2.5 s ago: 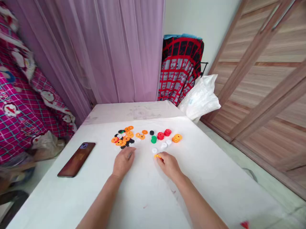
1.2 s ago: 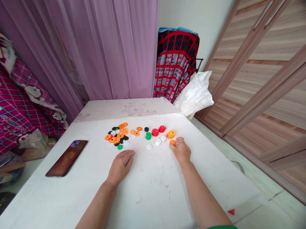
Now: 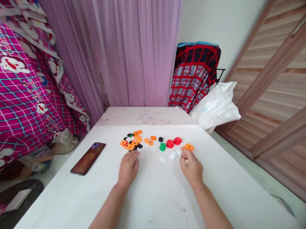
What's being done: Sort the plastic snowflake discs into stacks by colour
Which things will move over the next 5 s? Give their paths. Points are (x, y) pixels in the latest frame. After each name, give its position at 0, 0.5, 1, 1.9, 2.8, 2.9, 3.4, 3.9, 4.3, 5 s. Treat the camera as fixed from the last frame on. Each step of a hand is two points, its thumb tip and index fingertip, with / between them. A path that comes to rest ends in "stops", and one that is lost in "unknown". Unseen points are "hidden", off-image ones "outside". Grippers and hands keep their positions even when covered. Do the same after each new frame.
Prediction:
pile of mixed-colour discs: (132, 141) (133, 143) (133, 148) (134, 154) (139, 155) stops
white snowflake disc: hidden hidden hidden hidden (143, 169) (143, 169) (146, 167) (154, 168) (161, 172) (164, 159)
left hand: (137, 159)/(140, 154) (134, 135)/(132, 131) (138, 142)/(140, 138) (143, 137)/(144, 134) (143, 174)/(144, 161) (143, 170)/(141, 156) (131, 163)/(130, 154) (130, 164)/(130, 157) (127, 164)/(128, 157) (126, 163)/(127, 157)
right hand: (184, 157)/(180, 150) (147, 154)/(143, 146) (140, 142)/(141, 137) (152, 152)/(150, 146) (153, 172)/(147, 171) (153, 172)/(147, 171) (148, 170)/(146, 163) (157, 168)/(155, 169) (163, 174)/(163, 170) (164, 161)/(165, 159)

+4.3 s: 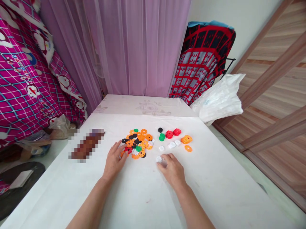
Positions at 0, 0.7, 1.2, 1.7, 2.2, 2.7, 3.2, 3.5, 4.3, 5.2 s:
white snowflake disc: (159, 160) (162, 148) (162, 147) hidden hidden hidden hidden hidden hidden hidden
white snowflake disc: (150, 144) (150, 144) (150, 144) (150, 144) (163, 148) (162, 147) hidden hidden hidden hidden
white snowflake disc: hidden hidden hidden hidden hidden hidden (152, 139) (151, 137) (152, 141) (162, 147)
right hand: (161, 162)/(161, 158) (163, 150)/(163, 148) (162, 149)/(163, 147) (150, 144)/(151, 144) (165, 152)/(167, 147) (163, 150)/(164, 147) (162, 147)/(160, 146) (151, 141)/(149, 142) (153, 142)/(155, 140) (163, 149)/(165, 148)

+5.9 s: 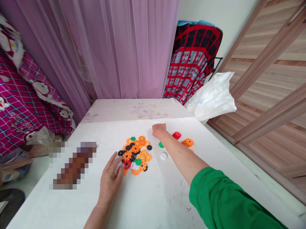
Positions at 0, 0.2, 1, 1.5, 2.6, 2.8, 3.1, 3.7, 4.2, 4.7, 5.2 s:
white snowflake disc: hidden hidden hidden hidden (148, 153) (147, 153) (149, 154) (170, 158) (164, 155) (164, 156) hidden
left hand: (122, 165)/(123, 157) (122, 164)/(123, 157) (122, 164)/(123, 158) (122, 164)/(123, 158) (133, 171)/(136, 163) (136, 172)/(138, 162) (135, 169)/(132, 158) (124, 163)/(124, 155) stops
right hand: (155, 133)/(154, 130) (153, 132)/(152, 128) (166, 157)/(161, 151) (166, 158)/(161, 157) (154, 155)/(150, 153) (152, 157)/(149, 156) (150, 157)/(150, 155) (172, 161)/(172, 159) (166, 158)/(166, 155) (171, 163)/(167, 163) (146, 154)/(142, 149)

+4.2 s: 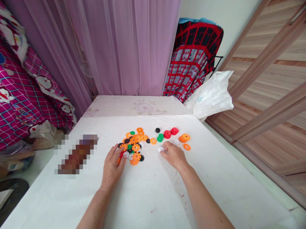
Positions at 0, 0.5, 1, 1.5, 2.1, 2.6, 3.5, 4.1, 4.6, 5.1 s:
white snowflake disc: (142, 144) (142, 144) (141, 145) (147, 148) (161, 148) hidden hidden hidden hidden hidden
white snowflake disc: hidden hidden hidden hidden hidden (142, 144) (144, 144) (146, 149) (161, 149) (161, 149)
right hand: (163, 152)/(164, 149) (168, 156)/(164, 157) (145, 147)/(140, 143) (148, 150)/(150, 149) (163, 149)/(164, 149) (146, 153)/(140, 151) (149, 145)/(146, 143) (146, 151)/(146, 148) (164, 153)/(163, 150) (164, 150)/(164, 148)

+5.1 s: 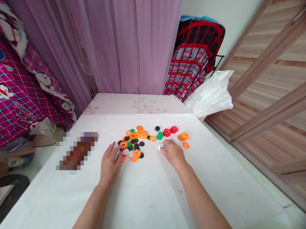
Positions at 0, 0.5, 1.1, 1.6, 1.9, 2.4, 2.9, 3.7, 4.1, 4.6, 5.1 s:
white snowflake disc: (130, 153) (130, 153) (130, 153) (132, 153) (141, 148) (161, 146) (161, 146) hidden hidden hidden hidden
white snowflake disc: (126, 152) (126, 152) (126, 152) (126, 152) (126, 152) (126, 152) (126, 152) (159, 143) (161, 146) (160, 145) (163, 143)
right hand: (163, 147)/(164, 146) (167, 151)/(165, 150) (135, 154)/(134, 154) (131, 156)/(133, 152) (141, 150)/(142, 148) (162, 147)/(163, 145) (132, 152)/(134, 149) (159, 145)/(160, 144) (162, 146)/(163, 146) (156, 159)/(154, 155) (164, 151)/(161, 149)

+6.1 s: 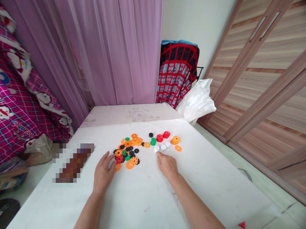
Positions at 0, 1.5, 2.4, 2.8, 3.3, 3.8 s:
pile of mixed-colour discs: (128, 151) (129, 144) stops
left hand: (114, 160)/(115, 155) (133, 150)/(125, 142) (123, 163)/(125, 156) stops
right hand: (159, 156)/(158, 155) (150, 163)/(146, 163) (182, 148)/(180, 145) (181, 146)/(178, 145) (175, 143)/(178, 133) (173, 143)/(176, 134)

